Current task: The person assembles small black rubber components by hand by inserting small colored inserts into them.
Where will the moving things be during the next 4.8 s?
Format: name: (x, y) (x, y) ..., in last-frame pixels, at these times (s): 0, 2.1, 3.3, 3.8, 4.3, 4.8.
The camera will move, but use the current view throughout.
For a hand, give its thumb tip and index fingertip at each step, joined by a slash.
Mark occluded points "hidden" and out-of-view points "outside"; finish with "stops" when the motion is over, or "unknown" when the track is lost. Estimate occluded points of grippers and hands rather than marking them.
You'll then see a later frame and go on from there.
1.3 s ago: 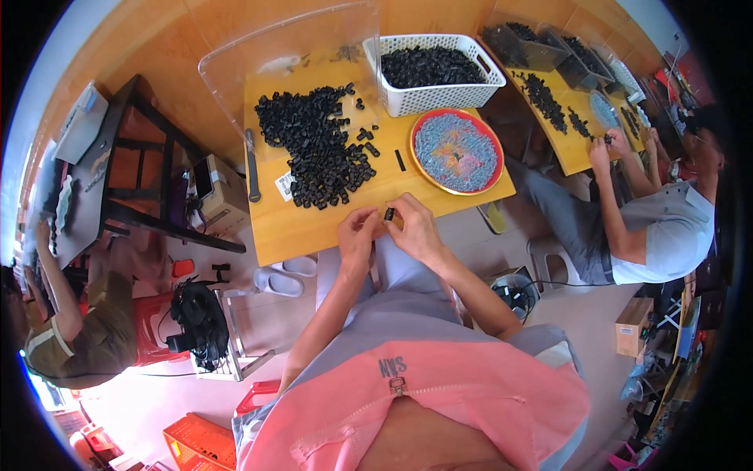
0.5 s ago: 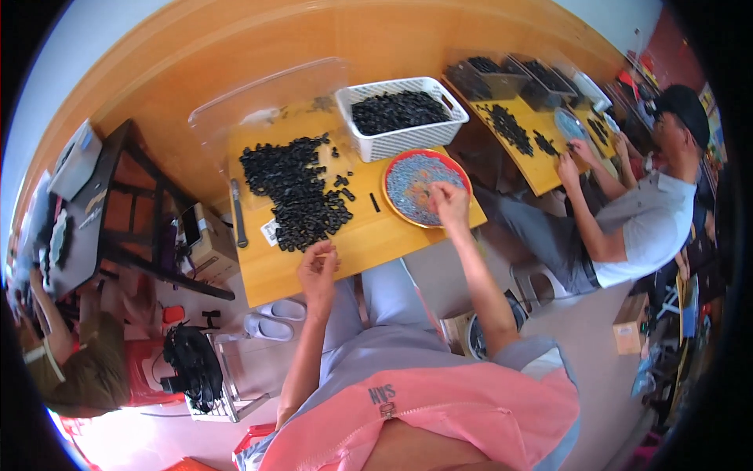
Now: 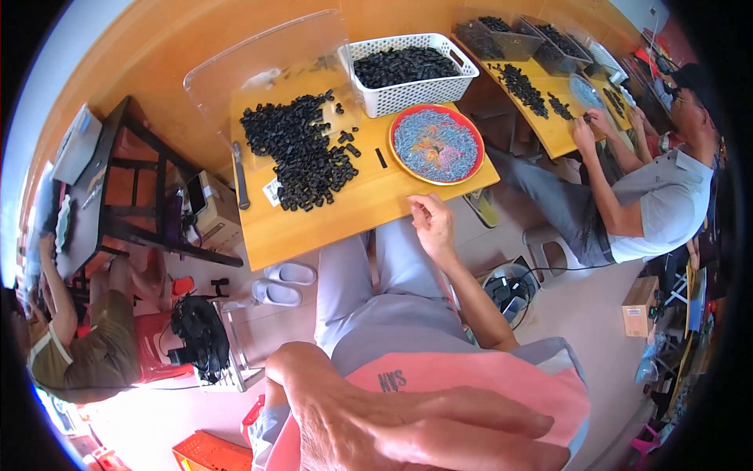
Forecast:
small black component: hidden hidden hidden (338, 177) (345, 208) (344, 207)
left hand: outside (327, 234)/(324, 210) (333, 155)/(338, 147) (339, 183)/(337, 172) (347, 214)/(345, 202) (346, 212)/(345, 202)
right hand: (414, 208)/(411, 200) (391, 187)/(390, 172) (422, 162)/(424, 153) (431, 153)/(428, 149) (438, 145)/(436, 140) (446, 135)/(443, 132)

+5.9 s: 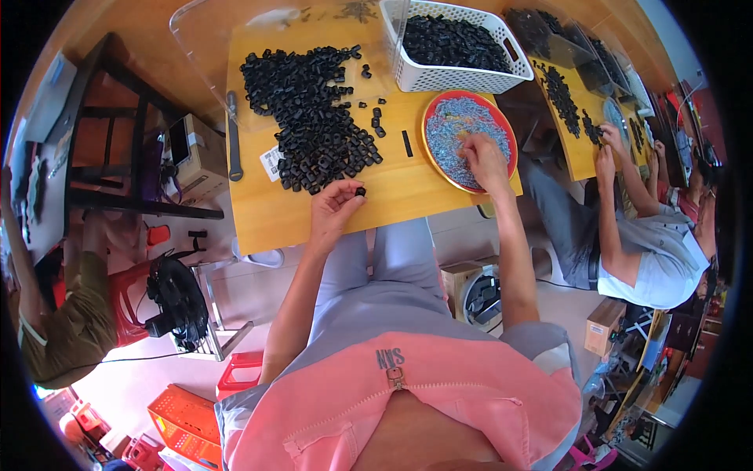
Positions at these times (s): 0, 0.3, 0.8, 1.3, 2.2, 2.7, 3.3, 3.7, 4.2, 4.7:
small black insert piece: (381, 101) (381, 101) (381, 101) (381, 101) (371, 103) (377, 109) (369, 190) (377, 190) stops
tiny bluish spring insert: hidden (459, 144) (373, 191) (364, 195) hidden hidden hidden hidden hidden hidden
right hand: (467, 149)/(470, 146) (460, 147)/(460, 146) (377, 191)/(378, 186) (366, 196)/(368, 192) (379, 103)/(376, 99) (380, 114)/(374, 106) (371, 194)/(366, 185) (379, 192)/(374, 181) (381, 193)/(374, 184) (384, 195)/(378, 186)

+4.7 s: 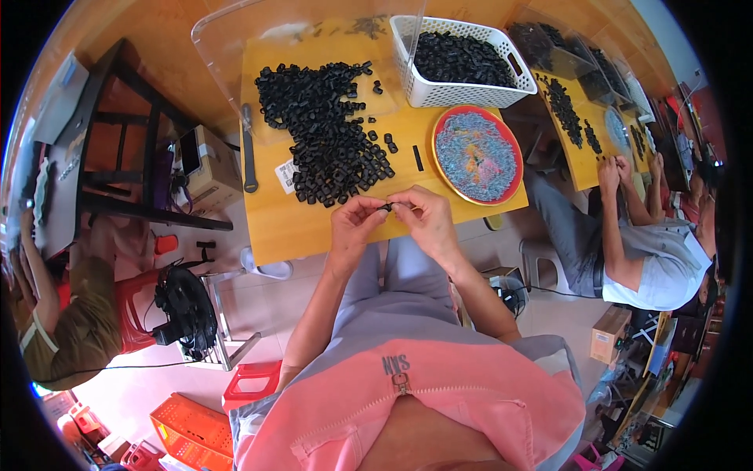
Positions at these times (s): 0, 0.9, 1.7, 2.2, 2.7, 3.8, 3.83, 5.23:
small black component: (386, 207) (400, 202) (390, 212) (523, 86) hidden hidden hidden hidden
small black component: hidden hidden hidden hidden hidden (383, 158) (384, 163) (375, 212)
left hand: (384, 213)/(382, 204) (398, 203)/(397, 201) (390, 213)/(384, 204) (389, 216)/(385, 208) (392, 219)/(389, 211) (373, 153)/(373, 150) (377, 158)/(378, 155) (375, 217)/(370, 206)
right hand: (399, 207)/(392, 198) (406, 207)/(403, 196) (399, 221)/(395, 206) (516, 92)/(523, 79) (488, 160)/(489, 150) (469, 153)/(466, 152) (464, 156)/(461, 154) (375, 124)/(372, 120)

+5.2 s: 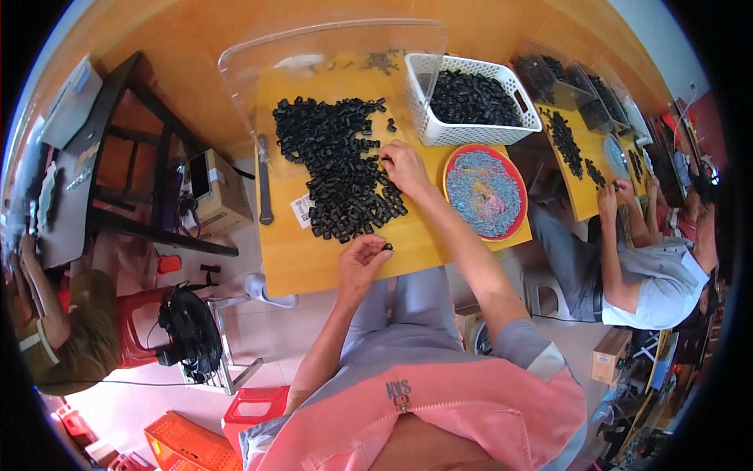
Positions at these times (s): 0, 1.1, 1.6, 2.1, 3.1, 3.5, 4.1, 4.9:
small black component: (387, 247) (391, 244) (396, 248) (401, 249) (405, 247) (408, 240) (408, 242) hidden
small black insert piece: (381, 160) (402, 240) (405, 245) (406, 247) hidden hidden hidden hidden
left hand: (388, 252)/(383, 242) (391, 251)/(388, 241) (396, 254)/(394, 244) (398, 255)/(397, 246) (403, 252)/(402, 246) (403, 243)/(402, 238) (402, 243)/(402, 242) (395, 243)/(396, 243)
right hand: (387, 161)/(385, 157) (405, 238)/(400, 230) (410, 246)/(406, 239) (411, 246)/(410, 243) (410, 247)/(414, 245) (406, 249)/(413, 238) (409, 248)/(414, 236) (467, 121)/(468, 106)

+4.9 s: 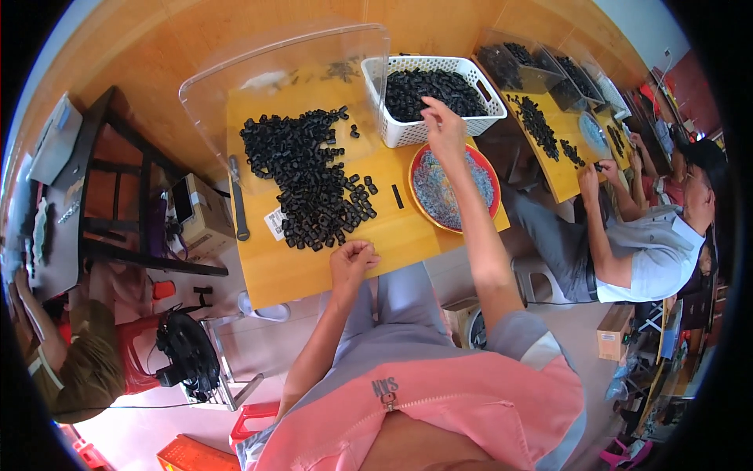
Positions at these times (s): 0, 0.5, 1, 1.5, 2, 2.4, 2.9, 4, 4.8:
small black component: hidden hidden hidden (376, 188) (365, 232) (370, 243) (371, 242) (373, 244) (367, 242)
small black insert piece: hidden hidden hidden hidden (355, 166) (355, 166) (355, 166) (355, 166) (368, 212)
tiny bluish spring insert: hidden hidden hidden hidden (450, 188) (447, 191) (383, 231) hidden hidden
left hand: (370, 245)/(371, 246) (372, 245)/(373, 244) (370, 189)/(369, 178) (377, 189)/(372, 182) (369, 236)/(367, 227) (373, 248)/(371, 239) (373, 249)/(369, 235) (375, 250)/(374, 240) (369, 248)/(365, 239)
right hand: (428, 117)/(428, 102) (445, 193)/(445, 188) (449, 192)/(445, 184) (448, 197)/(447, 193) (452, 195)/(452, 190) (450, 191)/(451, 188) (387, 232)/(385, 225) (364, 169)/(364, 166) (374, 210)/(368, 205)

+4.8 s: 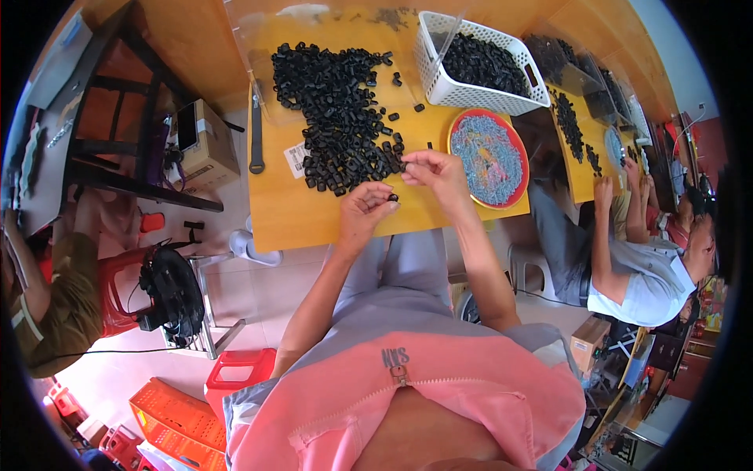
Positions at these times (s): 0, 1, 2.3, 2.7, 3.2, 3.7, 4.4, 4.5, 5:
small black component: (393, 198) (402, 209) (401, 204) (433, 165) hidden hidden hidden hidden hidden
small black insert piece: (404, 166) (406, 207) hidden hidden hidden hidden hidden hidden hidden
small black component: (419, 107) (419, 107) (419, 107) (419, 107) (419, 107) (417, 117) (386, 201) stops
left hand: (395, 205)/(392, 194) (399, 214)/(400, 207) (392, 206)/(393, 203) (390, 202)/(391, 203) (391, 205)/(393, 206) (391, 206)/(394, 206) (384, 204)/(384, 197) stops
right hand: (409, 166)/(403, 159) (412, 208)/(412, 204) (403, 211)/(406, 194) (436, 170)/(438, 155) (474, 101)/(475, 91) (421, 121)/(418, 113) (447, 185)/(450, 173) (472, 177)/(475, 167) (475, 177)/(476, 167)

